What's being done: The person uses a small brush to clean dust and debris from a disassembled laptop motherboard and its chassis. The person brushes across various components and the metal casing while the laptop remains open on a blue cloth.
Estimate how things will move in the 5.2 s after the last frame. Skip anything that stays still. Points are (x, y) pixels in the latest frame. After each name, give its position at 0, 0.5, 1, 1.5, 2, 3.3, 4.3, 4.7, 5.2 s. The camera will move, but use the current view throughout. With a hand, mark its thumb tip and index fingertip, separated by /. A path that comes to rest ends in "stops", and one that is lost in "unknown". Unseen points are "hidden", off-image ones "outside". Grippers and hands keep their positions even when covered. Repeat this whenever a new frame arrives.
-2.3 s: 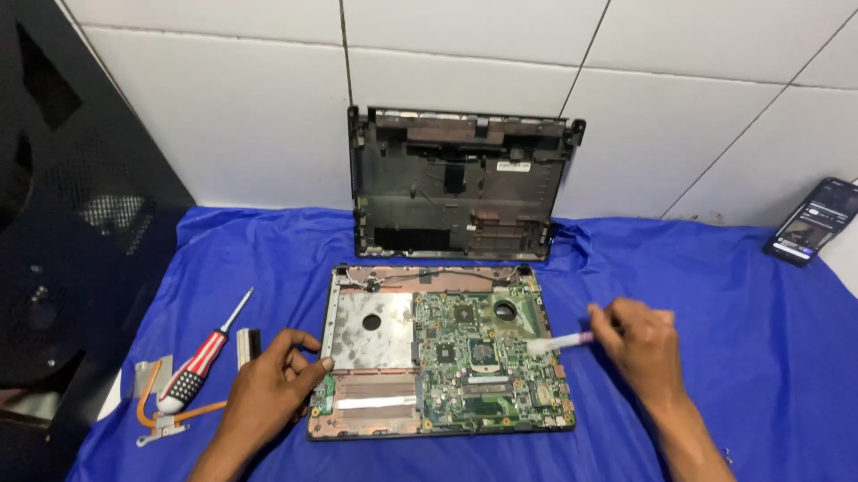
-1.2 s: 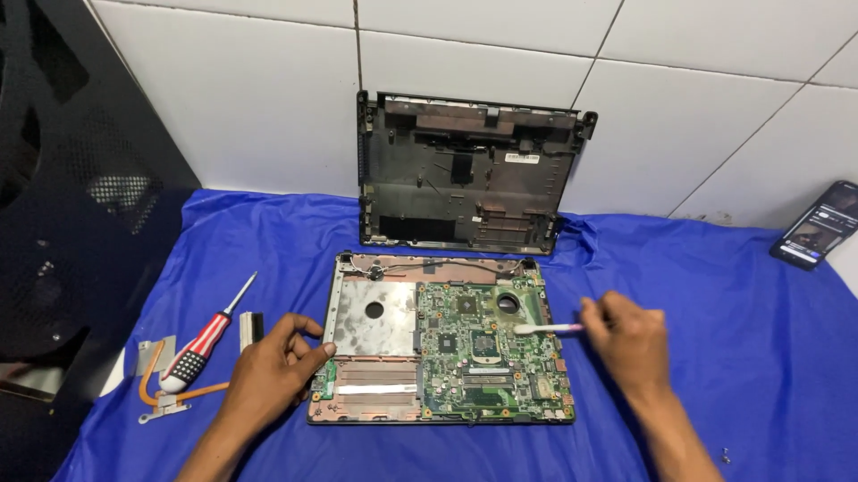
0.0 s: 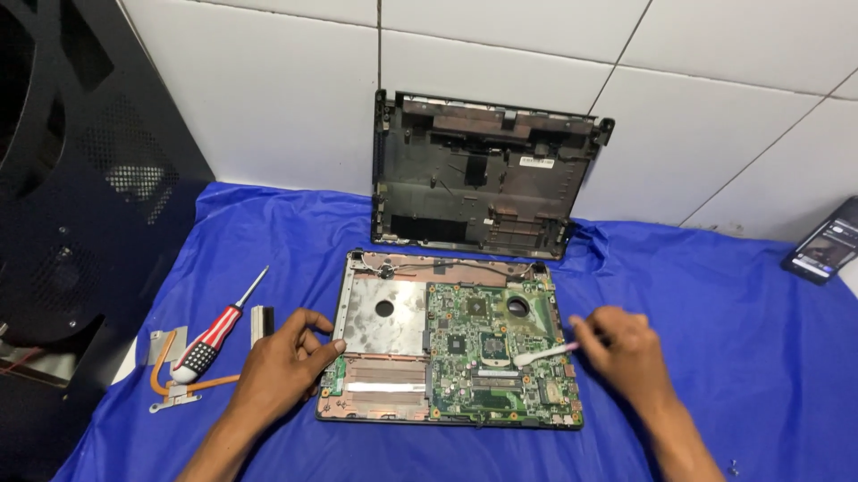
white and pink toothbrush: (554, 351) (556, 353) (551, 355) (558, 359) (564, 358) (548, 301) (575, 293) (576, 294) (562, 305)
right hand: (573, 326)/(590, 344) (577, 328)/(597, 348) (576, 330)/(596, 352) (582, 331)/(602, 353) (590, 326)/(613, 350) (581, 319)/(578, 311) (608, 312)/(601, 303) (606, 314)/(602, 306) (599, 321)/(591, 312)

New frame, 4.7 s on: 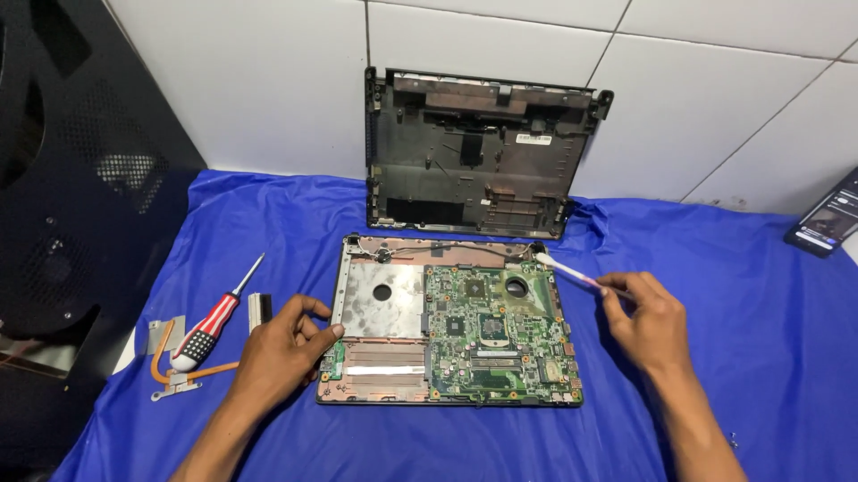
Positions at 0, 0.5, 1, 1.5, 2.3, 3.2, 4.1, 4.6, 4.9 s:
white and pink toothbrush: (575, 273) (561, 285) (568, 284) (577, 273) (590, 301) (549, 287) (463, 298) (469, 278) (468, 274)
right hand: (606, 292)/(601, 284) (598, 299)/(590, 291) (602, 299)/(593, 290) (610, 293)/(603, 283) (632, 314)/(622, 305) (587, 305)/(581, 298) (467, 340)/(479, 339) (477, 304)/(482, 296) (478, 295)/(487, 287)

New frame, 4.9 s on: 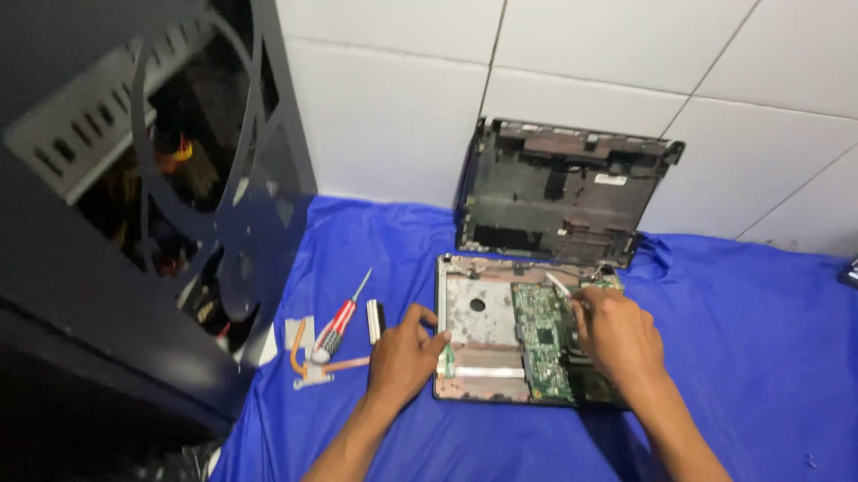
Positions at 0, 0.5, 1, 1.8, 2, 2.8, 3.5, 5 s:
white and pink toothbrush: (563, 289) (561, 292) (557, 289) (563, 297) (557, 298) (576, 316) (581, 352) (576, 359)
left hand: (445, 336)/(432, 327) (445, 335)/(432, 327) (446, 334)/(433, 326) (447, 330)/(434, 321) (449, 327)/(432, 317) stops
right hand: (575, 307)/(579, 301) (575, 316)/(566, 298) (570, 313)/(563, 298) (578, 332)/(577, 318) (604, 327)/(572, 303) (627, 329)/(604, 319) (603, 343)/(613, 343) (599, 343)/(614, 349)

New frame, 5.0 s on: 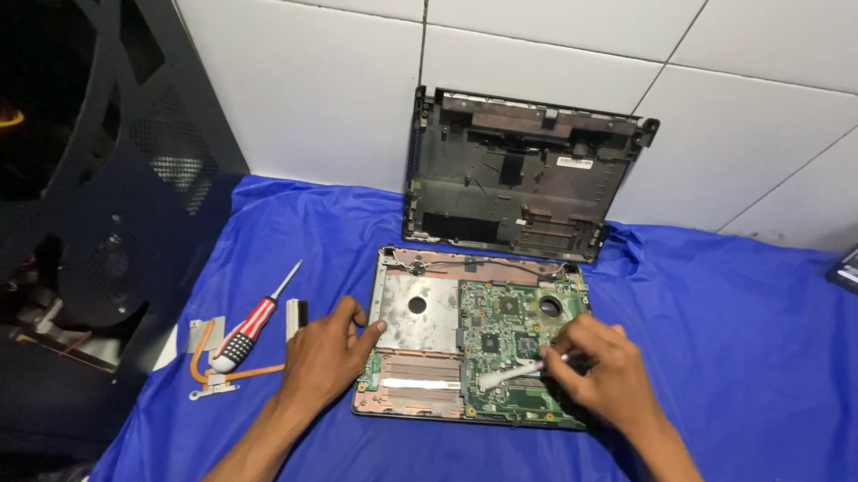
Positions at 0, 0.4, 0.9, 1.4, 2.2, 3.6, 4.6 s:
white and pink toothbrush: (517, 371) (516, 365) (529, 358) (524, 382) (507, 394) (544, 393) (525, 359)
right hand: (544, 353)/(561, 361) (547, 349)/(559, 362) (568, 337)/(579, 353) (560, 351)/(573, 364) (536, 362)/(551, 375) (580, 355)/(572, 351) (548, 332)/(560, 351)

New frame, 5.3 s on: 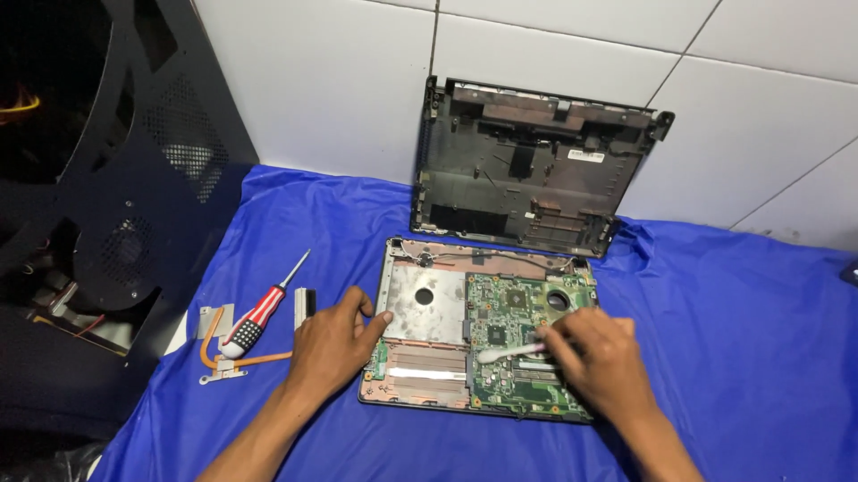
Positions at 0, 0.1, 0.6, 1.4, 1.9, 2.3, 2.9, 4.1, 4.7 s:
white and pink toothbrush: (517, 349) (538, 328) (521, 324) (502, 302) (526, 285) (517, 289) stops
right hand: (540, 337)/(555, 344) (562, 318)/(578, 328) (546, 336)/(548, 332) (552, 332)/(519, 305) (558, 324)/(545, 287) (534, 346)/(527, 307) (528, 334)/(521, 303) (542, 317)/(531, 305) (533, 321)/(526, 305)

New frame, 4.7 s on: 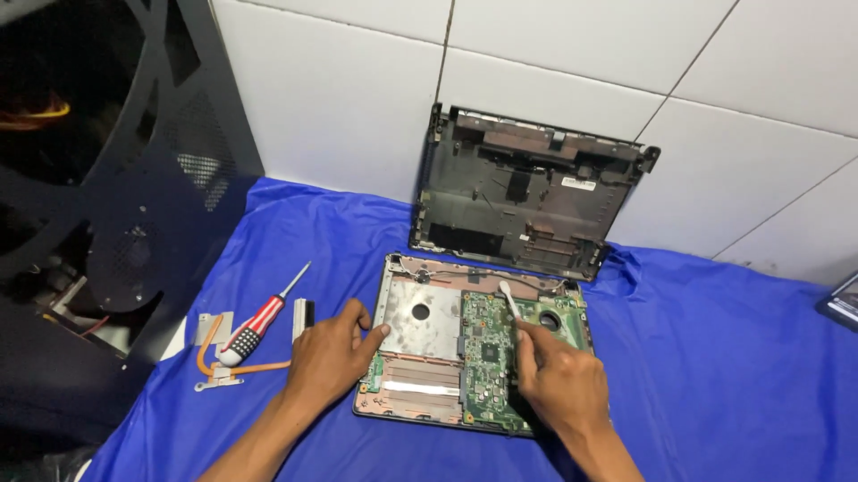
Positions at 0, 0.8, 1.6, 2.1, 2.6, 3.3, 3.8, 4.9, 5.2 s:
white and pink toothbrush: (513, 307) (514, 308) (513, 311) (515, 305) (547, 315) (538, 318) (525, 313) (601, 355) (609, 363)
right hand: (525, 338)/(519, 323) (524, 340)/(519, 326) (513, 349)/(515, 330) (526, 339)/(520, 324) (607, 352)/(578, 324) (571, 334)/(567, 325) (551, 330)/(551, 319) (638, 365)/(624, 359) (645, 369)/(635, 365)

